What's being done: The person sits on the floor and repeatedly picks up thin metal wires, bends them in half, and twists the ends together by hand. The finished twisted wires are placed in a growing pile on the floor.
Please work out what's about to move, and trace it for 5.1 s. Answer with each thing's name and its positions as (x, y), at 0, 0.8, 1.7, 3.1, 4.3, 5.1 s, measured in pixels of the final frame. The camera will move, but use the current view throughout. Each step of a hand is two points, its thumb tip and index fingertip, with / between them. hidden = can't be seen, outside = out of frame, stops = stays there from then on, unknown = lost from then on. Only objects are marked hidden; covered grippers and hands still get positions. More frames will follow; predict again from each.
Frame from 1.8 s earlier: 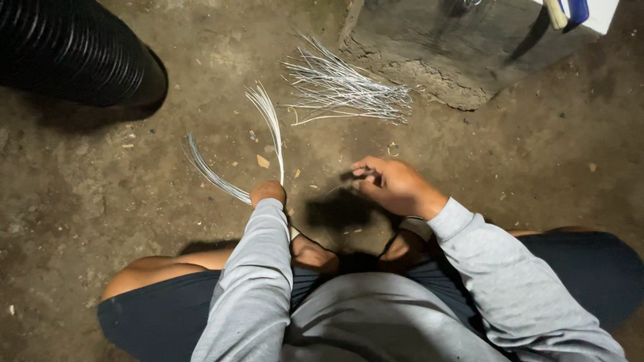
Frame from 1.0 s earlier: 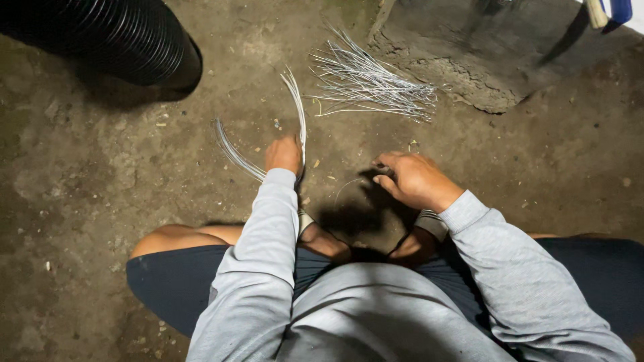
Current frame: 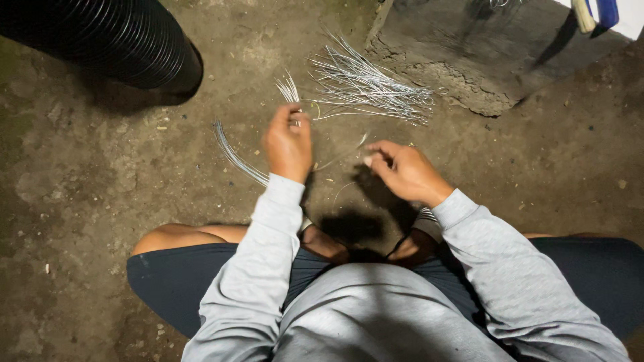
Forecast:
thin metal wire: (347, 153) (402, 158) (337, 213) (334, 167) (324, 139) (374, 158)
left hand: (305, 115)/(300, 108) (322, 132)/(322, 109) (294, 110)/(297, 98) (294, 113)/(307, 105) (204, 94)/(212, 78) (370, 159)/(372, 155)
right hand: (370, 162)/(368, 149) (417, 124)/(423, 95) (354, 202)/(341, 196) (347, 176)/(346, 170) (392, 157)/(394, 157) (381, 159)/(380, 162)

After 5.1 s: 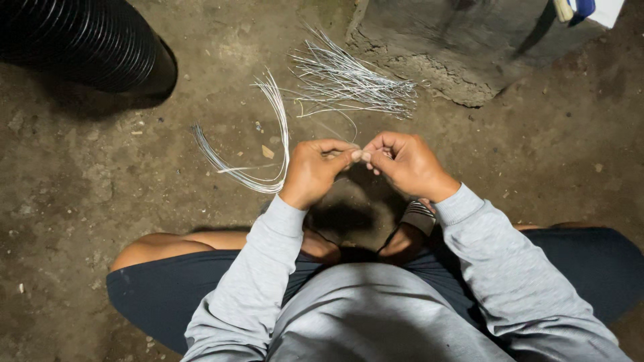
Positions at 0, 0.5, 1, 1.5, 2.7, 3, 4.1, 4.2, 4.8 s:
thin metal wire: (358, 154) (358, 151) (360, 155) (357, 155) (370, 160) (368, 162) (362, 160) (364, 160) (381, 152)
left hand: (354, 155)/(356, 151) (353, 148)/(353, 146) (355, 155)/(351, 157) (359, 156)/(351, 168) (362, 162)/(360, 161) (364, 162)/(360, 162) (360, 164)/(363, 154) (357, 169)/(358, 155) (362, 163)/(366, 159)
right hand: (366, 154)/(364, 157) (369, 152)/(365, 158) (365, 157)/(365, 161) (370, 169)/(371, 160) (383, 158)/(379, 164) (380, 160)/(374, 165) (367, 166)/(373, 161) (370, 166)/(373, 160) (421, 138)/(417, 142)

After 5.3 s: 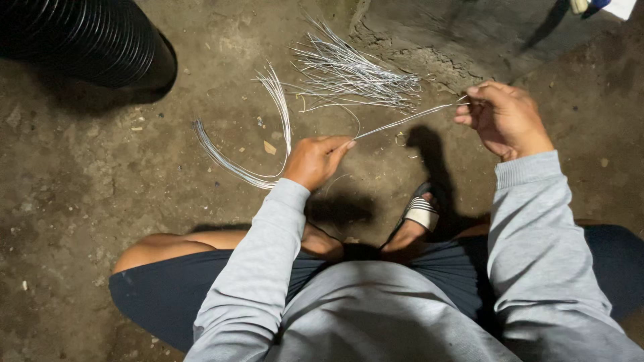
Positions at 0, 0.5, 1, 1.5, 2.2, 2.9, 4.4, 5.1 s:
thin metal wire: (404, 120) (399, 117) (402, 60) hidden hidden hidden hidden hidden
thin metal wire: (359, 128) (359, 128) (359, 128) (378, 134) (406, 143) (377, 199) (354, 139) (314, 167)
left hand: (351, 146)/(351, 142) (338, 145)/(334, 144) (342, 181)/(342, 165) (344, 168)/(343, 167) (328, 152)/(326, 153) (243, 112)/(249, 100) (353, 145)/(353, 136) (272, 107)/(287, 104)
right hand: (473, 89)/(472, 95) (474, 89)/(472, 92) (472, 79)/(471, 77) (381, 134)/(384, 132) (408, 102)/(404, 98) (382, 158)/(376, 141) (366, 139)/(361, 126) (333, 175)/(331, 173)

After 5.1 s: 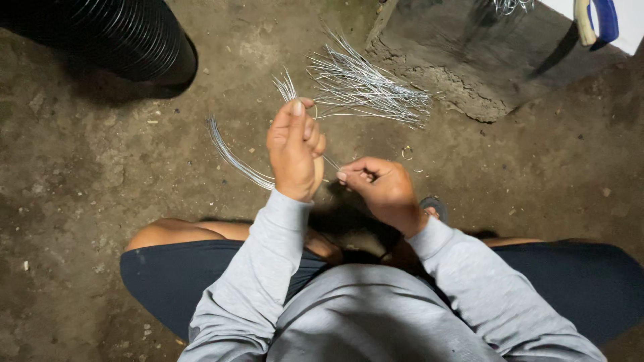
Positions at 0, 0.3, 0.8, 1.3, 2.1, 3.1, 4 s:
thin metal wire: (332, 164) (317, 155) (296, 159) (347, 109) (376, 162) (379, 165) (386, 171)
left hand: (295, 106)/(309, 104) (220, 93)/(231, 86) (139, 116)/(158, 117) (275, 96)/(255, 85) (371, 162)/(374, 158) (381, 168)/(378, 180) (386, 182)/(383, 189)
right hand: (345, 176)/(343, 175) (372, 179)/(376, 174) (400, 181)/(403, 176) (407, 155)/(403, 154) (386, 169)/(380, 172) (391, 180)/(392, 172) (400, 188)/(399, 188)

